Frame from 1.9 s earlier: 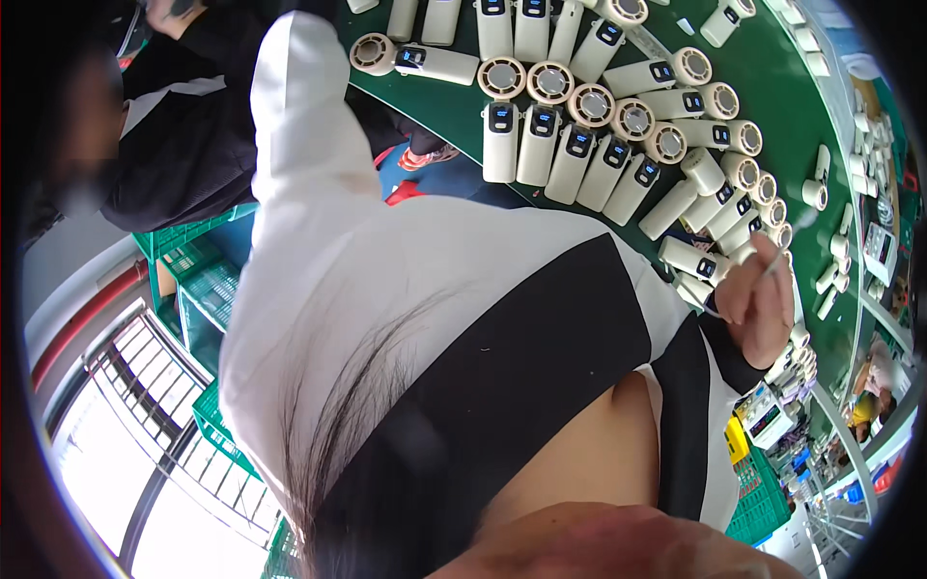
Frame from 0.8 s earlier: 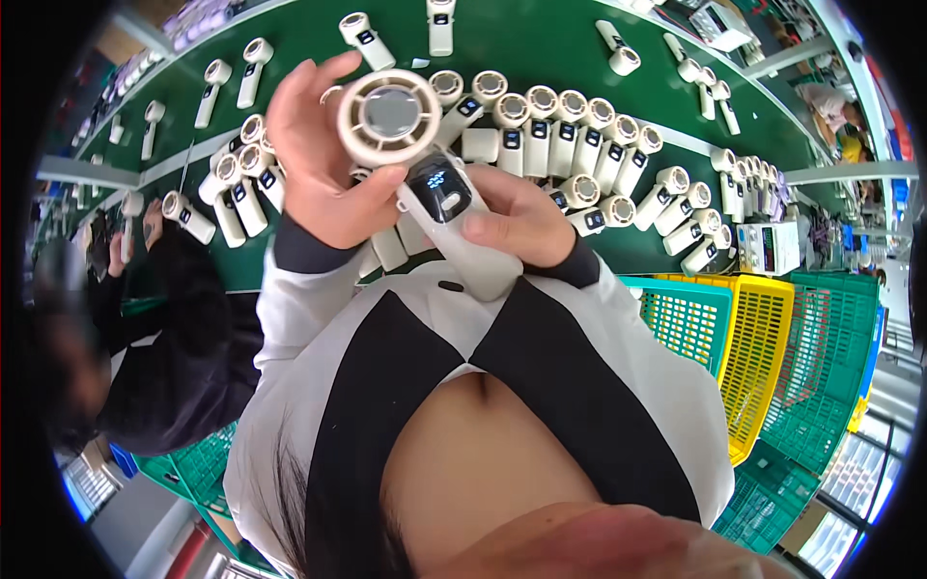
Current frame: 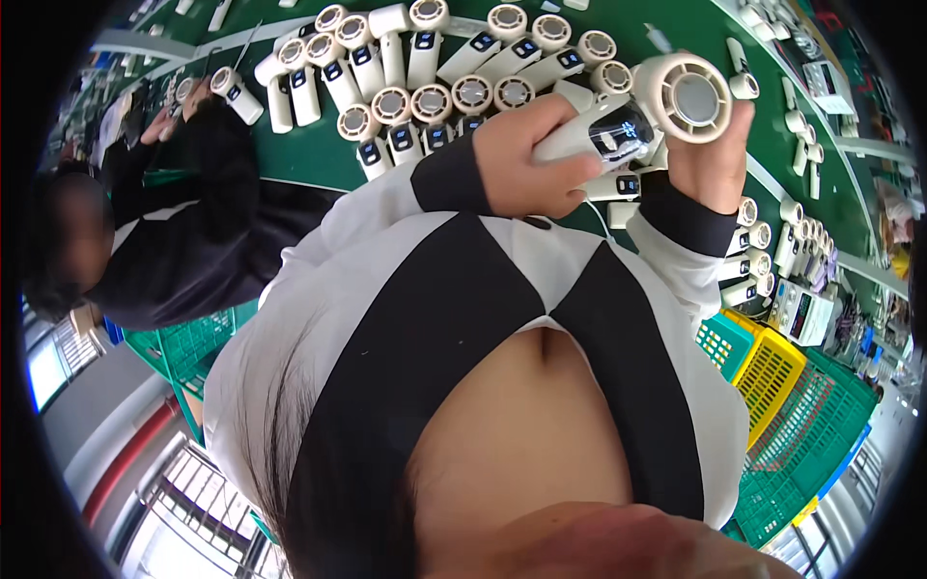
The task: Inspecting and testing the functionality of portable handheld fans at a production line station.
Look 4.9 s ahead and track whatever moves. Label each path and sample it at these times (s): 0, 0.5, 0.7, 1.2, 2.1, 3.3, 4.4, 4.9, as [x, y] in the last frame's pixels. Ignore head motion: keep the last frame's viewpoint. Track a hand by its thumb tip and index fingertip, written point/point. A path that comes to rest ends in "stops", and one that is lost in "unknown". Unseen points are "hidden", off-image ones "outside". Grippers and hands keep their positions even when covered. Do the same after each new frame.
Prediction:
cream handheld fan: [630, 124] [631, 154] [607, 135] [83, 230] [599, 85] hidden hidden outside
cream handheld fan: [616, 187] [616, 187] [616, 187] [616, 187] [616, 187] [616, 187] [628, 187] [660, 172]
white charging cable: [659, 41] [681, 69] [690, 82] [711, 116] [613, 125] [650, 151] [656, 235] [716, 192]
left hand: [577, 170]/[569, 140] [575, 195]/[573, 141] [565, 193]/[571, 146] [116, 315]/[77, 133] [566, 97]/[602, 67] unknown
right hand: [748, 104]/[702, 67] [678, 76]/[634, 52] [704, 87]/[673, 47] [717, 133]/[690, 117] [624, 129]/[612, 149] [665, 142]/[655, 144] [650, 233]/[648, 249] [706, 193]/[694, 180]

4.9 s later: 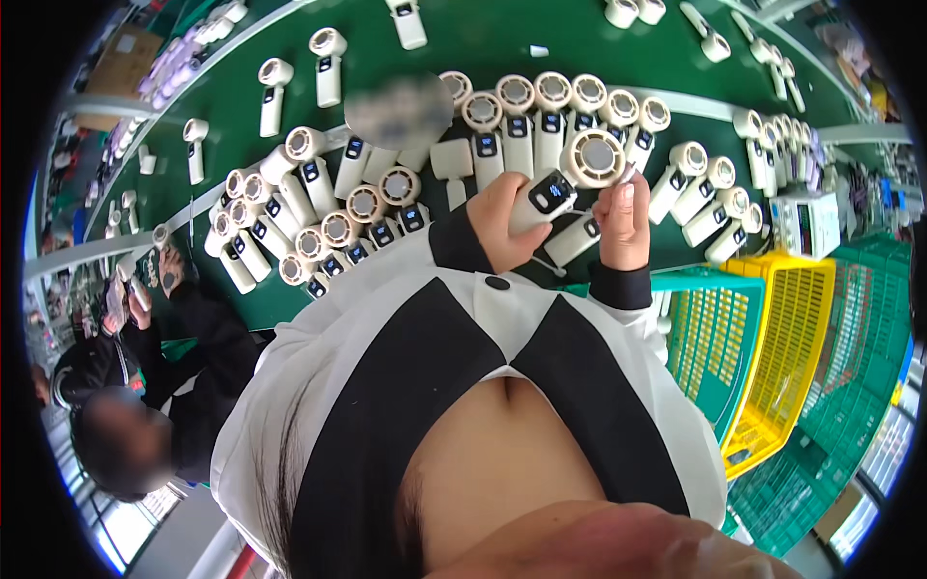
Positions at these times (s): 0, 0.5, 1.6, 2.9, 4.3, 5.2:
cream handheld fan: [559, 188] [424, 148] [155, 326] [267, 233] outside outside
cream handheld fan: [578, 236] [578, 236] [578, 236] [578, 236] [578, 236] [564, 145]
white charging cable: [627, 175] [554, 88] [405, 189] [431, 192] [618, 253] [675, 150]
left hand: [536, 227]/[524, 187] [481, 202]/[460, 152] [310, 222]/[347, 154] [381, 224]/[359, 144] [494, 11]/[494, 10] [528, 218]/[523, 184]
right hand: [614, 186]/[600, 174] [529, 95]/[513, 64] [413, 199]/[421, 211] [430, 207]/[439, 225] [609, 247]/[620, 255] [670, 163]/[646, 136]

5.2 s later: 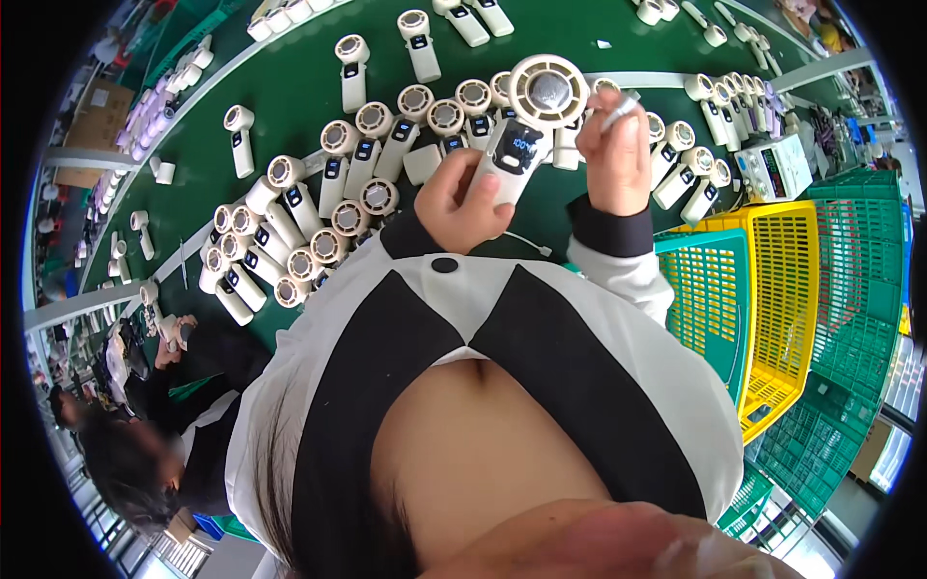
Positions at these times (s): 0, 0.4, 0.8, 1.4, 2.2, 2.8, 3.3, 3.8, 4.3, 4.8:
cream handheld fan: [524, 133] [479, 168] [440, 140] [140, 317] [412, 132] [405, 133] [283, 119] [118, 238] [401, 20] [433, 16]
cream handheld fan: [419, 45] [419, 45] [419, 45] [419, 45] [419, 45] [419, 45] [419, 45] [419, 45] [419, 45] [538, 6]
white charging cable: [620, 110] [574, 106] [523, 106] [440, 113] [435, 147] [433, 162] [464, 120] [461, 103] [630, 134] [631, 114]
left hand: [499, 200]/[489, 169] [431, 218]/[428, 179] [397, 152]/[431, 107] [105, 409]/[68, 318] [386, 144]/[419, 127] [397, 165]/[405, 118] [301, 154]/[316, 107] [105, 343]/[77, 280] [406, 31]/[408, 30] [539, 47]/[525, 46]
right hand: [616, 121]/[592, 104] [517, 80]/[474, 80] [512, 57]/[479, 49] [443, 129]/[443, 109] [441, 143]/[450, 160] [431, 147]/[436, 163] [470, 122]/[470, 130] [474, 102]/[470, 109] [632, 146]/[619, 143] [674, 213]/[657, 212]

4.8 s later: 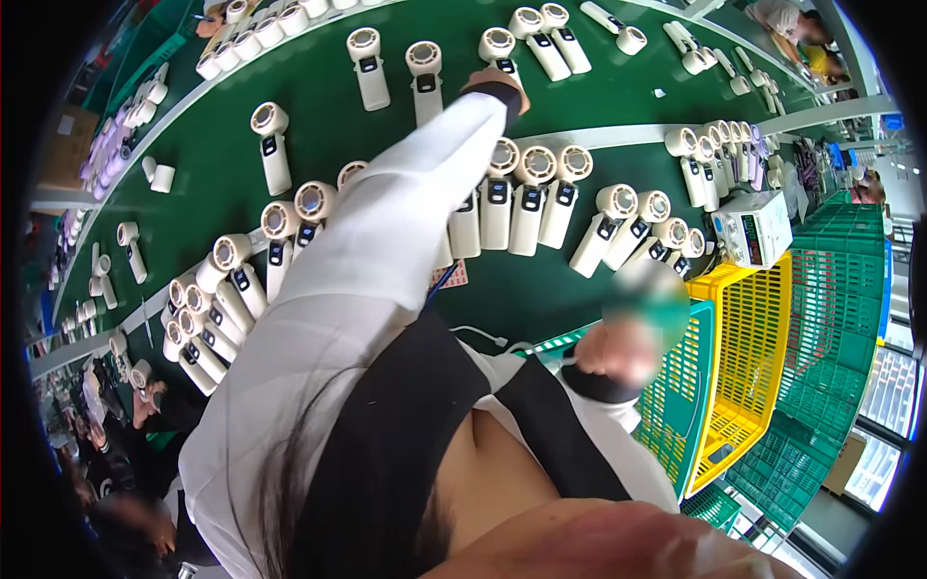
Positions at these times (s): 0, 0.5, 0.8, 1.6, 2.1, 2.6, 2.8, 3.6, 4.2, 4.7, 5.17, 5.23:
cream handheld fan: [501, 64] [597, 84] [512, 322] [345, 541] [365, 523] [389, 427] [434, 374] [511, 296] stops
cream handheld fan: [426, 80] [426, 80] [426, 80] [426, 80] [426, 80] hidden hidden hidden [535, 60] [569, 52] [358, 317] [337, 339]
white charging cable: [596, 240] [600, 223] [603, 210] [444, 399] [472, 387] [701, 363] [797, 468] [788, 488] [649, 302] [644, 292] [737, 328] [754, 348]
left hand: [504, 95]/[489, 93] [539, 124]/[533, 107] [469, 312]/[483, 260] [384, 434]/[397, 379] [396, 435]/[413, 387] [409, 399]/[431, 361] [442, 375]/[459, 343] [489, 308]/[491, 296] [547, 92]/[532, 89] [570, 110]/[569, 93] [359, 395]/[368, 338] [338, 419]/[339, 369]
right hand: [628, 357]/[608, 354] [629, 320]/[598, 321] [613, 241]/[572, 197] [445, 455]/[407, 326] [486, 431]/[449, 336] [807, 415]/[804, 389] [805, 477]/[808, 459] [787, 489]/[784, 482] [652, 308]/[644, 299] [641, 295]/[636, 293] [738, 335]/[726, 313] [769, 360]/[759, 332]

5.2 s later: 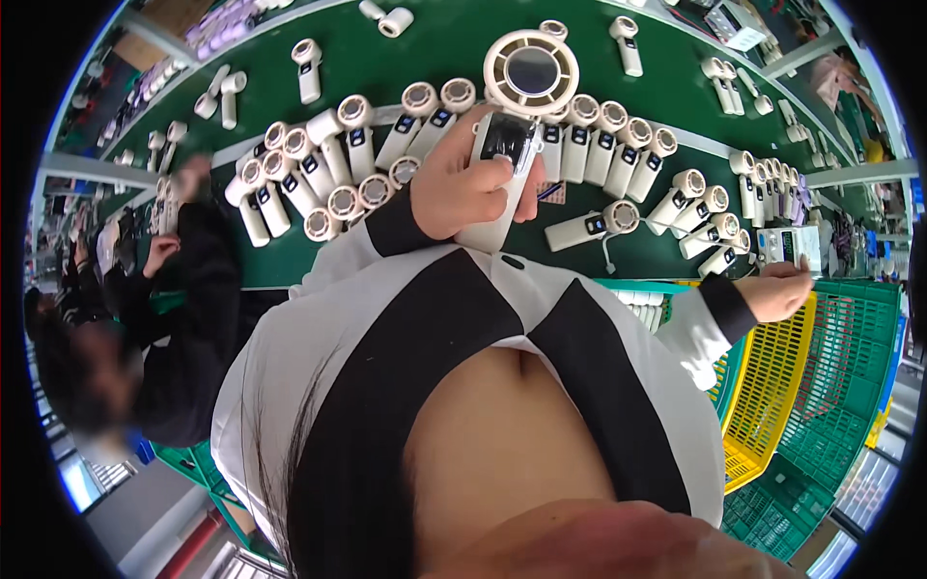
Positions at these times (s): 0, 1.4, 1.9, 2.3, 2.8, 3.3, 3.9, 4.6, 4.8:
cream handheld fan: [510, 138] [466, 159] [481, 161] [495, 165] [548, 197] [563, 217] [583, 225] [583, 225] hidden
cream handheld fan: [495, 161] [495, 161] [495, 161] [495, 161] [495, 161] [495, 161] [495, 161] [481, 174] [489, 152]
white charging cable: [797, 271] [580, 241] [583, 233] [584, 236] [587, 236] [591, 244] [677, 289] [580, 208] [575, 178]
left hand: [498, 183]/[535, 127] [461, 209]/[470, 126] [474, 203]/[493, 126] [487, 205]/[520, 139] [535, 225]/[561, 195] [556, 233]/[570, 215] [549, 215]/[556, 205] [475, 197]/[476, 185] [467, 191]/[483, 176]
right hand: [809, 280]/[800, 257] [573, 243]/[571, 237] [576, 235]/[574, 229] [578, 237]/[575, 230] [583, 240]/[576, 231] [593, 250]/[586, 242] [664, 294]/[649, 284] [591, 230]/[571, 230] [574, 179]/[548, 178]

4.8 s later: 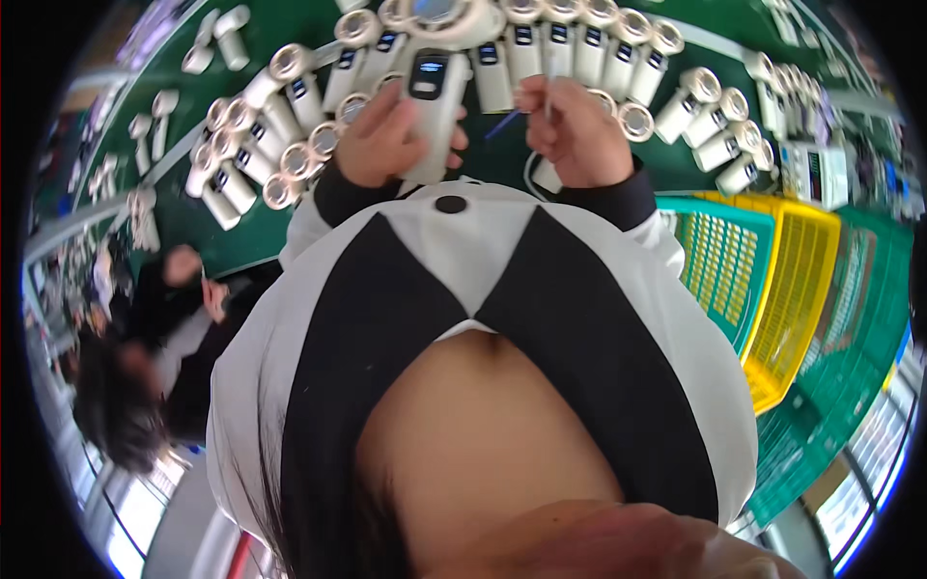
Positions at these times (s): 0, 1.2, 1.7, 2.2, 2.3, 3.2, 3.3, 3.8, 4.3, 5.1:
cream handheld fan: [432, 75] [430, 106] [420, 124] [404, 138] [409, 136] [281, 242] [287, 233] [269, 230] stops
cream handheld fan: [285, 193] [285, 193] [285, 193] [285, 193] [285, 193] [285, 193] [285, 193] [285, 193] [306, 207] [279, 212]
white charging cable: [550, 90] outside [472, 17] [451, 35] [445, 46] [409, 116] [404, 123] [403, 121] [399, 148] [387, 140]
left hand: [414, 127]/[434, 103] [428, 156]/[427, 129] [424, 172]/[436, 123] [416, 180]/[421, 124] [417, 183]/[419, 141] [297, 244]/[296, 237] [303, 235]/[299, 235] [320, 224]/[310, 230] [358, 230]/[351, 240] [332, 228]/[334, 214]
right hand: [549, 91]/[515, 94] [515, 25]/[467, 8] [483, 46]/[445, 32] [465, 59]/[428, 51] [473, 57]/[444, 57] [412, 110]/[402, 119] [406, 117]/[398, 126] [402, 116]/[399, 126] [402, 145]/[402, 157] [393, 144]/[392, 148]

